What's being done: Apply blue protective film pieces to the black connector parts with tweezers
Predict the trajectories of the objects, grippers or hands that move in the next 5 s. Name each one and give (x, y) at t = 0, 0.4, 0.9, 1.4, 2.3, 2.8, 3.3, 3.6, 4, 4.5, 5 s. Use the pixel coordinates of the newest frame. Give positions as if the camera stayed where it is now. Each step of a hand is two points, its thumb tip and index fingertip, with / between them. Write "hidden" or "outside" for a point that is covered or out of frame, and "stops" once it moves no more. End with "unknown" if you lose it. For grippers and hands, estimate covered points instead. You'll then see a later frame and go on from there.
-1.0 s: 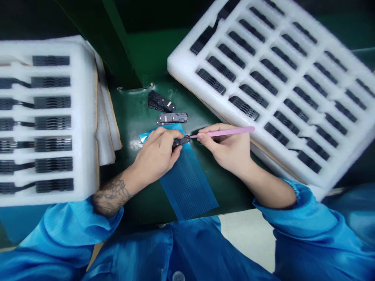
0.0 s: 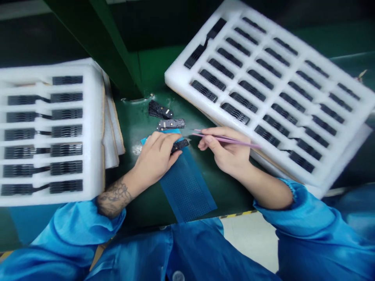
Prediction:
pink tweezers: (227, 140) (200, 151) (191, 135) (185, 135) (194, 141) (206, 159) (217, 157) (218, 157) (220, 158) (200, 164) (192, 163)
black connector part: (179, 145) (180, 148) (166, 126) (166, 131) (176, 137) (177, 154) (182, 153) (183, 152) (183, 151) (99, 208) outside
stack of black connector parts: (172, 124) (172, 124) (166, 123) (166, 130) (175, 136) (177, 152) (181, 151) (182, 149) (182, 149) (105, 201) outside
left hand: (178, 151)/(180, 139) (180, 156)/(179, 147) (162, 131)/(155, 114) (165, 135)/(163, 128) (172, 143)/(172, 131) (177, 162)/(168, 149) (179, 162)/(174, 145) (176, 159)/(172, 142) (172, 158)/(170, 145) (88, 225)/(72, 225) outside
right hand: (205, 138)/(201, 134) (187, 150)/(189, 150) (184, 129)/(183, 132) (177, 132)/(177, 133) (184, 141)/(184, 140) (184, 175)/(196, 164) (189, 164)/(205, 154) (190, 162)/(206, 155) (189, 161)/(207, 156) (182, 164)/(184, 163) (177, 165)/(175, 162)

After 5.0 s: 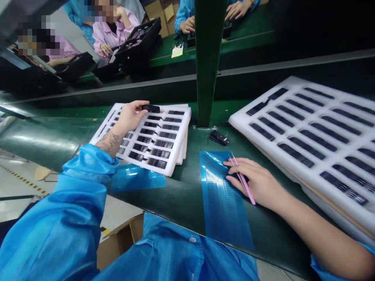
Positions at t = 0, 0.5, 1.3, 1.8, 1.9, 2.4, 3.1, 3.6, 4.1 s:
pink tweezers: (243, 180) (242, 179) (245, 181) (243, 173) (244, 174) (270, 190) (249, 164) (256, 166) (275, 175)
blue protective film sheet: (223, 197) (223, 197) (226, 198) (229, 189) (230, 191) (244, 202) (231, 193) (232, 192) (229, 195)
stack of black connector parts: hidden hidden hidden hidden hidden (236, 164) (237, 153) (240, 153) (241, 158)
left hand: (147, 111)/(148, 103) (151, 112)/(155, 106) (143, 112)/(139, 111) unknown
right hand: (228, 177)/(227, 174) (229, 177)/(228, 174) (229, 176)/(229, 174) (232, 173)/(232, 171) (233, 172)/(233, 170) (235, 186)/(261, 190) (246, 159)/(243, 163) (246, 165)/(245, 166) (250, 168)/(242, 165)

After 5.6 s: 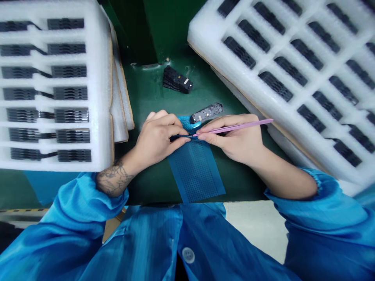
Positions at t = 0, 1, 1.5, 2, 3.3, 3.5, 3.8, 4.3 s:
pink tweezers: (233, 128) (268, 114) (258, 113) (256, 113) (241, 123) (232, 124) (231, 125) (230, 127)
stack of black connector parts: (206, 113) (198, 119) (198, 120) (197, 119) (192, 116) stops
left hand: (190, 138)/(187, 136) (187, 129)/(193, 124) (187, 131)/(192, 126) (187, 131)/(192, 128) (191, 136)/(190, 130) stops
right hand: (196, 137)/(199, 133) (223, 114)/(233, 113) (217, 111)/(225, 112) (216, 113)/(223, 113) (202, 129)/(208, 126) (198, 130)/(203, 127) (196, 131)/(202, 127) (194, 133)/(199, 129)

